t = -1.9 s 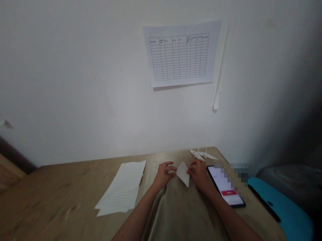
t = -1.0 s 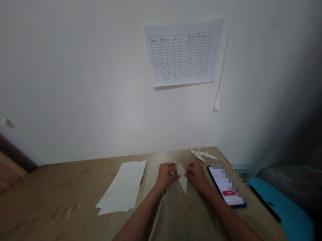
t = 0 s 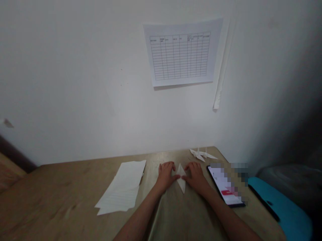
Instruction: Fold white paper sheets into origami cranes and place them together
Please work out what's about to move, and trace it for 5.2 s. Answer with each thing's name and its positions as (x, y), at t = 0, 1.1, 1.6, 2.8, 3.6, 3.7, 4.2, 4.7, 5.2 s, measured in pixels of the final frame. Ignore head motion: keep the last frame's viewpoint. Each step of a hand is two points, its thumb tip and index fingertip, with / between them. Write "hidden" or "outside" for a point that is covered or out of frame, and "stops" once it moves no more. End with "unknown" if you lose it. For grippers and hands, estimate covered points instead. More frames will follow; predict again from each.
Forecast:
partly folded white origami paper: (181, 177) (182, 177) (180, 175) (179, 173) stops
left hand: (178, 177)/(175, 171) (178, 177)/(173, 170) (176, 176)/(174, 159) (180, 175)/(179, 166) (174, 170)/(170, 159) (174, 172)/(170, 159) (181, 178)/(181, 169) (175, 171)/(174, 163) (173, 168)/(171, 161)
right hand: (184, 176)/(185, 171) (182, 189)/(184, 170) (185, 185)/(182, 171) (184, 180)/(183, 176) stops

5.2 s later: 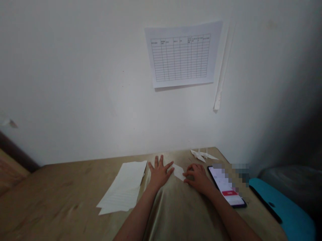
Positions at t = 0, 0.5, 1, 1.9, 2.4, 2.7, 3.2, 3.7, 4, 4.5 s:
left hand: (173, 169)/(172, 162) (173, 170)/(173, 165) (171, 168)/(171, 167) (176, 172)/(176, 170) (178, 177)/(179, 167) (177, 177)/(179, 168) (178, 177)/(179, 173) (178, 179)/(179, 174) (179, 178)/(178, 174) (176, 178)/(177, 174)
right hand: (185, 181)/(183, 176) (185, 181)/(182, 178) (185, 179)/(184, 175) (188, 175)/(185, 174) (188, 177)/(183, 174) (189, 179)/(182, 171) (187, 181)/(181, 173) stops

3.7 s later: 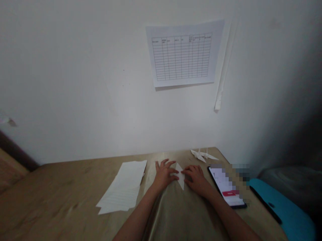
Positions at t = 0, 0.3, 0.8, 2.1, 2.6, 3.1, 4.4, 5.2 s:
left hand: (178, 179)/(179, 174) (179, 178)/(178, 174) (176, 178)/(177, 173) (176, 187)/(177, 174) (177, 187)/(176, 176) (174, 182)/(176, 177) (176, 179)/(177, 175) (178, 173)/(177, 174)
right hand: (187, 181)/(181, 173) (187, 180)/(181, 173) (187, 181)/(181, 173) (188, 182)/(182, 179) (185, 187)/(182, 181) (184, 188)/(183, 181) (188, 176)/(184, 176) (184, 173)/(184, 174)

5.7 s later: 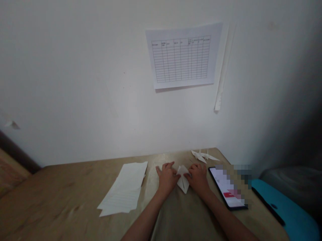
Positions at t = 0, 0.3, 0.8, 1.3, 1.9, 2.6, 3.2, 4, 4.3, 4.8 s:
left hand: (179, 175)/(178, 177) (179, 176)/(178, 176) (178, 177)/(178, 174) (177, 178)/(178, 173) (181, 178)/(179, 176) (179, 177)/(179, 174) (178, 177)/(179, 174) (180, 181)/(179, 175) (181, 183)/(179, 174) (185, 189)/(179, 171)
right hand: (186, 173)/(186, 175) (185, 173)/(186, 175) (185, 174)/(187, 174) (187, 174)/(187, 172) (188, 175)/(188, 174) (189, 174)/(188, 172) (188, 176)/(187, 173) (189, 180)/(187, 175) stops

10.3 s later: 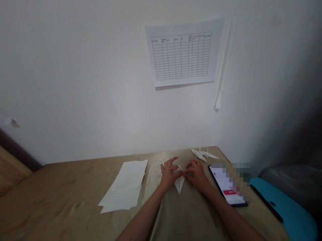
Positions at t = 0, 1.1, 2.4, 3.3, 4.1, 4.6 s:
left hand: (183, 173)/(181, 170) (175, 177)/(177, 172) (179, 175)/(178, 175) stops
right hand: (184, 175)/(184, 176) (190, 171)/(189, 172) (189, 173)/(187, 173) (187, 174)/(187, 173) (185, 188)/(185, 171) (185, 186)/(186, 168)

